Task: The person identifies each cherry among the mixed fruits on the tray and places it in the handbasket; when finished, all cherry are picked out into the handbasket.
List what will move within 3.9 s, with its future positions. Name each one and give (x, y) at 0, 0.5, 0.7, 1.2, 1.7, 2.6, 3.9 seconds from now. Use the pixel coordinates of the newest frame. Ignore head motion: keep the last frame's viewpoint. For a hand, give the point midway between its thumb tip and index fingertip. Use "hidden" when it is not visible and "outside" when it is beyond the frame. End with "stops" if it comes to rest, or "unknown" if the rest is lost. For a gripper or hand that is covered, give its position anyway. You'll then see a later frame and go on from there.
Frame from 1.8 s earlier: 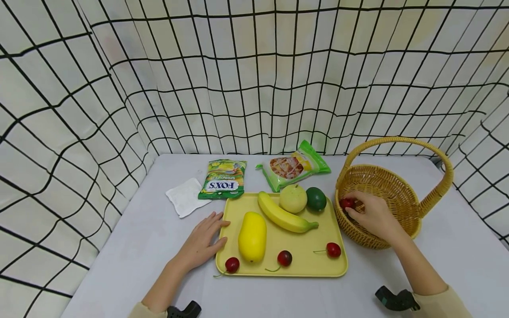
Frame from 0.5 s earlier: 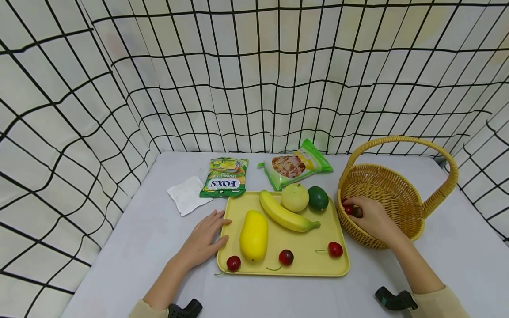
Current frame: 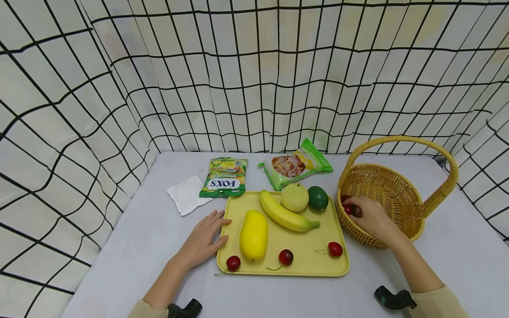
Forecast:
right hand: (335, 209) (337, 207) (337, 206) (338, 205) (330, 207) (295, 226) (248, 261)

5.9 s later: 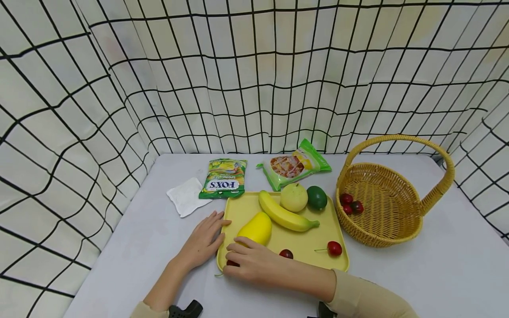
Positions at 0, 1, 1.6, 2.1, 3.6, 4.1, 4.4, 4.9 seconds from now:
red cherry with stem: (232, 263) (230, 263) (229, 261) (237, 255) (285, 234) (306, 225) (317, 221) (335, 213)
right hand: (222, 271) (218, 269) (217, 269) (225, 263) (270, 235) (293, 225) (304, 221) (323, 214)

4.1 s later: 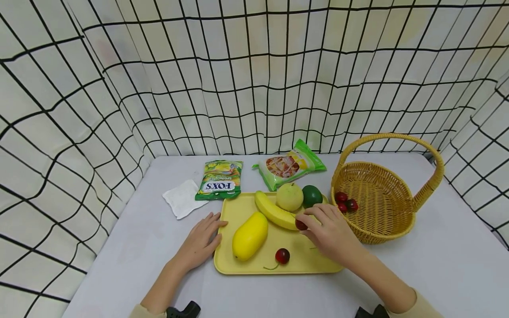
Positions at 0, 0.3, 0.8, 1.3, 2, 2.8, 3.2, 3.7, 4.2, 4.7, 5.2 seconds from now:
red cherry with stem: (301, 223) (312, 219) (329, 211) (343, 205) (350, 204) (352, 208) (353, 209) (352, 209) hidden hidden hidden
right hand: (288, 224) (299, 219) (317, 212) (329, 206) (338, 204) (339, 208) (340, 209) (340, 209) (341, 207) (344, 205) (336, 214)

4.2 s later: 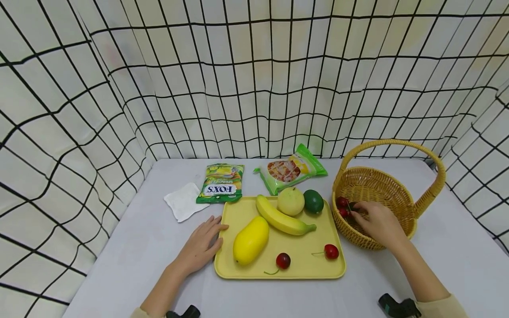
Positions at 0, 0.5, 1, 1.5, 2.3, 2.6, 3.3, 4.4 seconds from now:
red cherry with stem: (331, 252) (331, 252) (331, 252) (331, 252) (331, 252) (331, 252) (331, 252) (336, 239)
right hand: (342, 212) (345, 209) (337, 218) (326, 232) (318, 250) (318, 250) (316, 251) (322, 239)

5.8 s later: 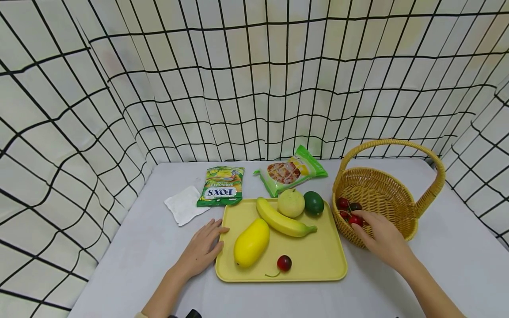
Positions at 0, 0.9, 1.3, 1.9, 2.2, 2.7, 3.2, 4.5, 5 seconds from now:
right hand: (341, 219) (339, 220) (339, 221) (338, 216) (336, 215) (324, 221) (312, 230) (278, 260) (275, 265)

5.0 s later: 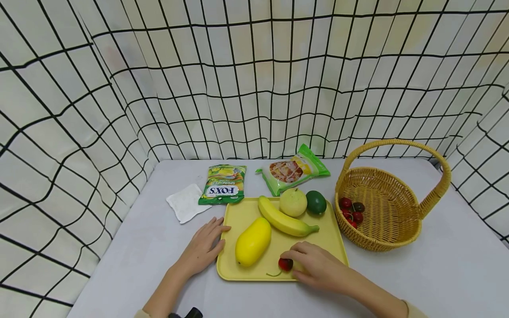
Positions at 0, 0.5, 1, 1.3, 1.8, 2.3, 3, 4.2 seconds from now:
red and black cherry with stem: (285, 263) (287, 266) (288, 267) (288, 268) (296, 259) (310, 245) (333, 230) (362, 216)
right hand: (276, 264) (278, 266) (278, 268) (278, 268) (286, 260) (300, 247) (324, 232) (351, 219)

